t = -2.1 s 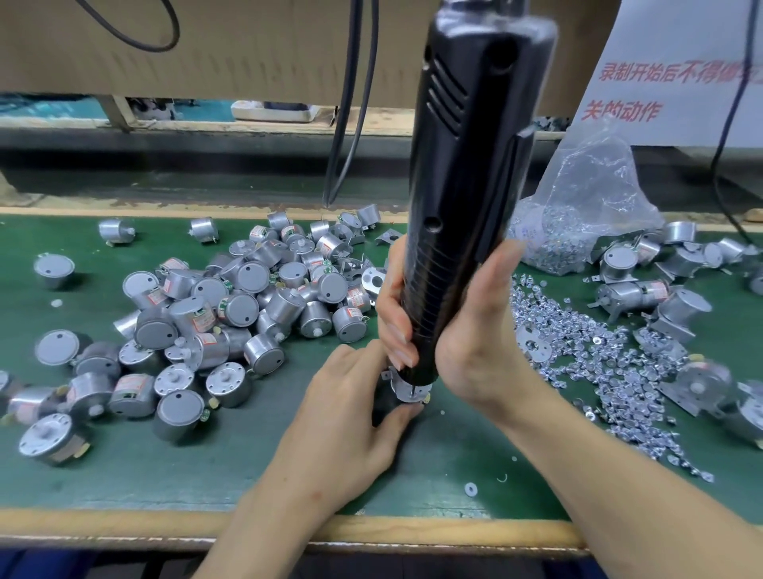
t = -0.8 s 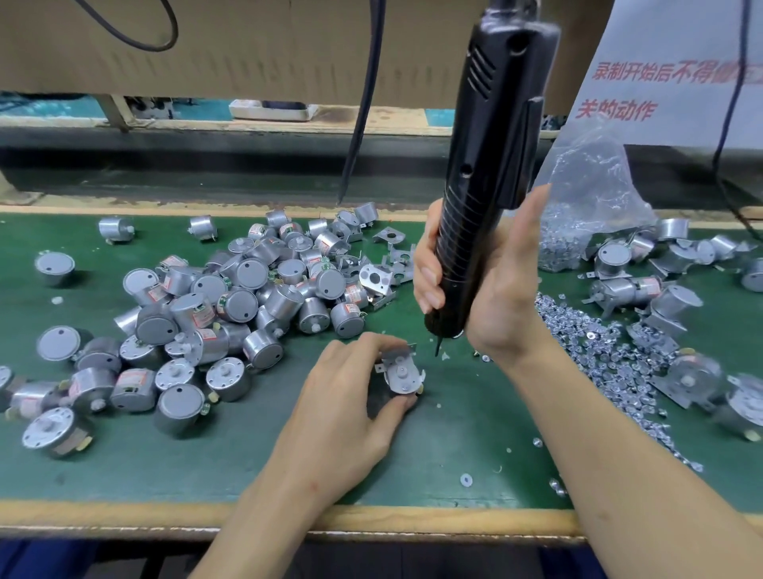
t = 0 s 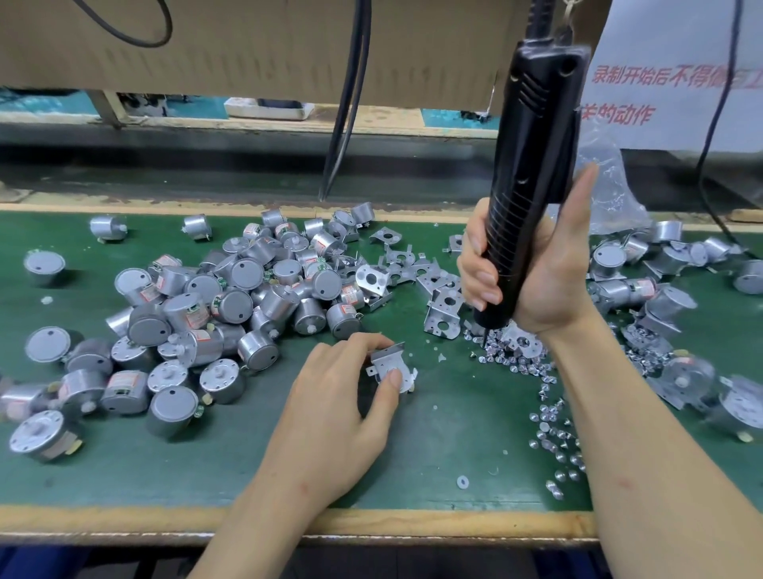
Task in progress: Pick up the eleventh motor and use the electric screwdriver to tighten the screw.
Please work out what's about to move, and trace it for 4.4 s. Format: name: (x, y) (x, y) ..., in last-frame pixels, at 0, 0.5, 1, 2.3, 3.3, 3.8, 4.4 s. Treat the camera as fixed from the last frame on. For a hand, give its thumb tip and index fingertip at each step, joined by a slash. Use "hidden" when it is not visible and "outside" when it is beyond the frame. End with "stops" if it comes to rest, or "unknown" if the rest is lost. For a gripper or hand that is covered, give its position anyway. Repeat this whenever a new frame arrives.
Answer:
black electric screwdriver: (528, 179) (515, 188) (506, 194) (439, 149) (416, 171) (421, 174) (446, 134)
left hand: (397, 376)/(397, 350) (411, 403)/(399, 352) (411, 401)/(398, 354) (416, 405)/(397, 360) (418, 401)/(397, 358) (415, 401)/(400, 356) (417, 408)/(406, 363)
right hand: (575, 163)/(476, 253) (560, 171)/(467, 258) (552, 174)/(462, 264) (471, 177)/(370, 233) (436, 177)/(363, 247) (442, 186)/(371, 253) (397, 236)/(401, 275)

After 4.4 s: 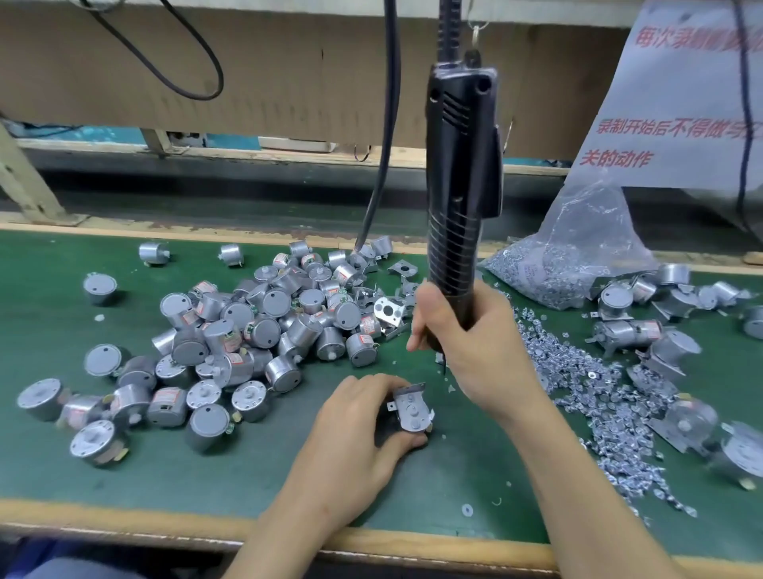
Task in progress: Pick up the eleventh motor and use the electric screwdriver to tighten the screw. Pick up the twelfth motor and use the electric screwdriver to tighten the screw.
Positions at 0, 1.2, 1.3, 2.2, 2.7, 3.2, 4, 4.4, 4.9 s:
black electric screwdriver: (459, 197) (407, 159) (407, 159) (529, 256) (528, 266) (533, 265) (545, 268) (550, 271) (550, 275)
round silver motor: (362, 349) (362, 349) (362, 349) (376, 351) (425, 387) stops
left hand: (426, 437)/(417, 394) (626, 375)/(619, 373) (531, 362)/(526, 373) (393, 373)/(388, 357) (439, 398)/(425, 385) (442, 393)/(428, 376) stops
right hand: (413, 285)/(416, 315) (678, 296)/(623, 311) (571, 287)/(548, 291) (580, 192)/(477, 259) (564, 212)/(486, 274) (562, 211)/(495, 275) (586, 219)/(492, 281) (592, 221)/(498, 283) (587, 221)/(500, 283)

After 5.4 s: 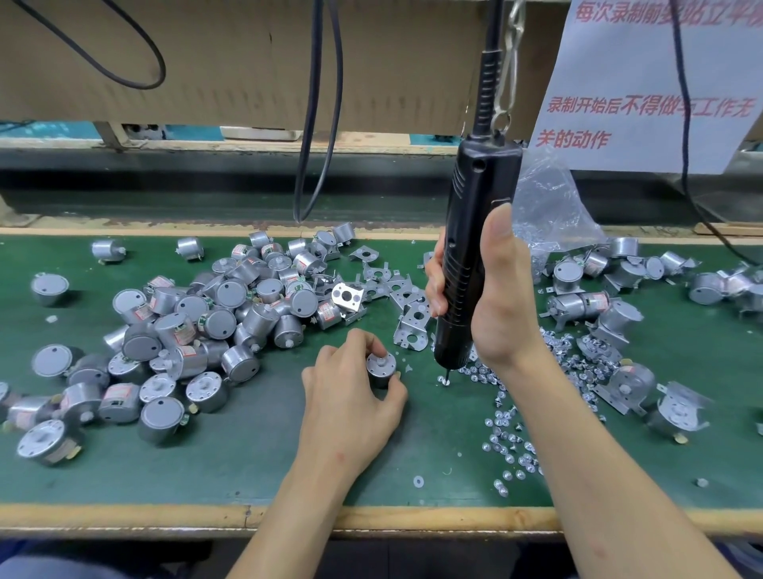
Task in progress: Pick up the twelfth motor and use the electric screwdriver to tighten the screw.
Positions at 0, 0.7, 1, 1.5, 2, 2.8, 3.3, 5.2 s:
black electric screwdriver: (476, 251) (468, 252) (471, 255) (480, 255) (479, 253) (473, 251) (467, 250) (410, 197)
metal mounting bracket: hidden (409, 336) (409, 336) (395, 308) (344, 325) (370, 349) (381, 358) (380, 360)
metal mounting bracket: hidden hidden hidden hidden (356, 343) hidden hidden (324, 343)
left hand: (393, 375)/(380, 360) (399, 369)/(382, 339) (407, 338)/(389, 322) (379, 297)/(378, 281) (319, 324)/(327, 320) (351, 338)/(340, 346) (363, 352)/(356, 357) (388, 380)/(380, 344)
right hand: (493, 197)/(434, 263) (501, 212)/(429, 276) (512, 213)/(427, 267) (525, 212)/(438, 263) (517, 209)/(436, 260) (505, 210)/(433, 272) (490, 209)/(429, 280) (419, 161)/(377, 235)

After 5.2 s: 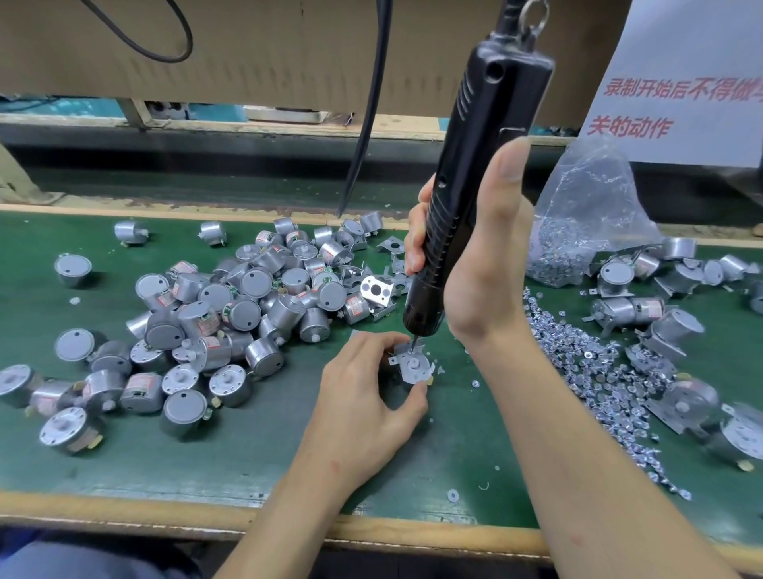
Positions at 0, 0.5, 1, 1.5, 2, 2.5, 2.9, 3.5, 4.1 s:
black electric screwdriver: (470, 185) (451, 186) (433, 183) (451, 189) (448, 189) (510, 199) (556, 241) (558, 247) (568, 237)
right hand: (496, 142)/(423, 227) (480, 136)/(406, 230) (456, 135)/(400, 226) (489, 134)/(406, 232) (474, 141)/(407, 230) (574, 143)/(453, 219) (633, 198)/(494, 251) (623, 204)/(501, 247) (643, 195)/(502, 245)

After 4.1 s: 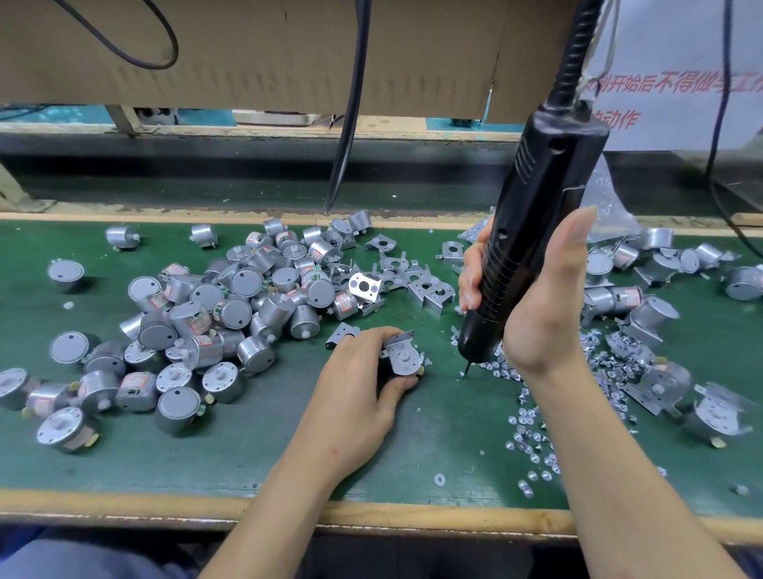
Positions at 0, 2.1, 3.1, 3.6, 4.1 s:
black electric screwdriver: (531, 227) (447, 193) (426, 209) (440, 208) (429, 198)
right hand: (591, 186)/(474, 237) (471, 148)/(402, 236) (445, 172)/(385, 250) (470, 171)/(394, 244) (403, 220)/(394, 263)

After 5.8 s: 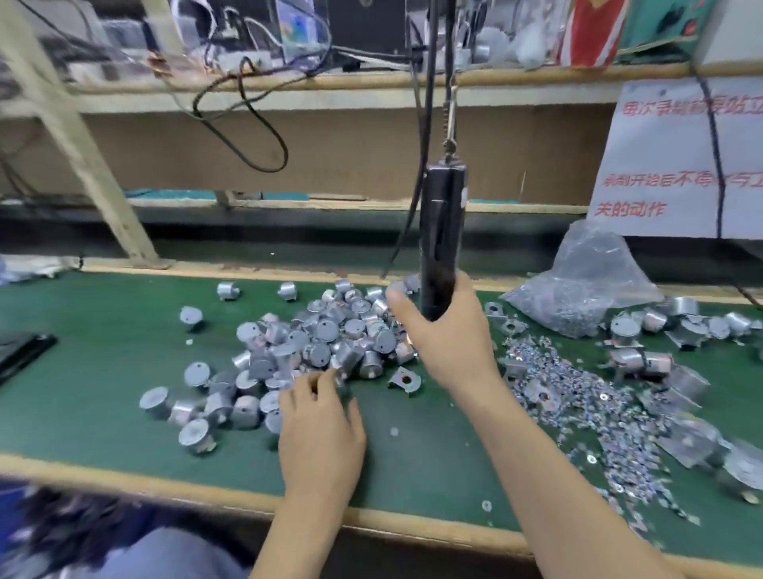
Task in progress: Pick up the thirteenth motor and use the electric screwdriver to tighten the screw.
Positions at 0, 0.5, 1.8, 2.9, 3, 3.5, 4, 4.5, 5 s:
black electric screwdriver: (441, 245) (480, 264) (541, 300) (542, 299) (543, 299) (540, 298) (543, 299) (542, 299) (537, 298)
round silver motor: (355, 383) (376, 378) (465, 421) stops
metal mounting bracket: (404, 381) (404, 381) (404, 381) (404, 381) (404, 381) (409, 382) (414, 380) (437, 385) (465, 411)
left hand: (351, 400)/(331, 373) (372, 407)/(370, 378) (488, 432)/(477, 400) (476, 430)/(475, 405) (477, 429)/(474, 405) (445, 390)/(422, 369) (428, 377)/(412, 363) (447, 396)/(447, 374) (476, 432)/(471, 392)
right hand: (388, 290)/(415, 280) (471, 249)/(453, 300) (575, 291)/(504, 325) (574, 290)/(503, 322) (574, 290)/(503, 322) (570, 288)/(502, 319) (576, 291)/(504, 321) (575, 291)/(500, 324) (568, 292)/(499, 326)

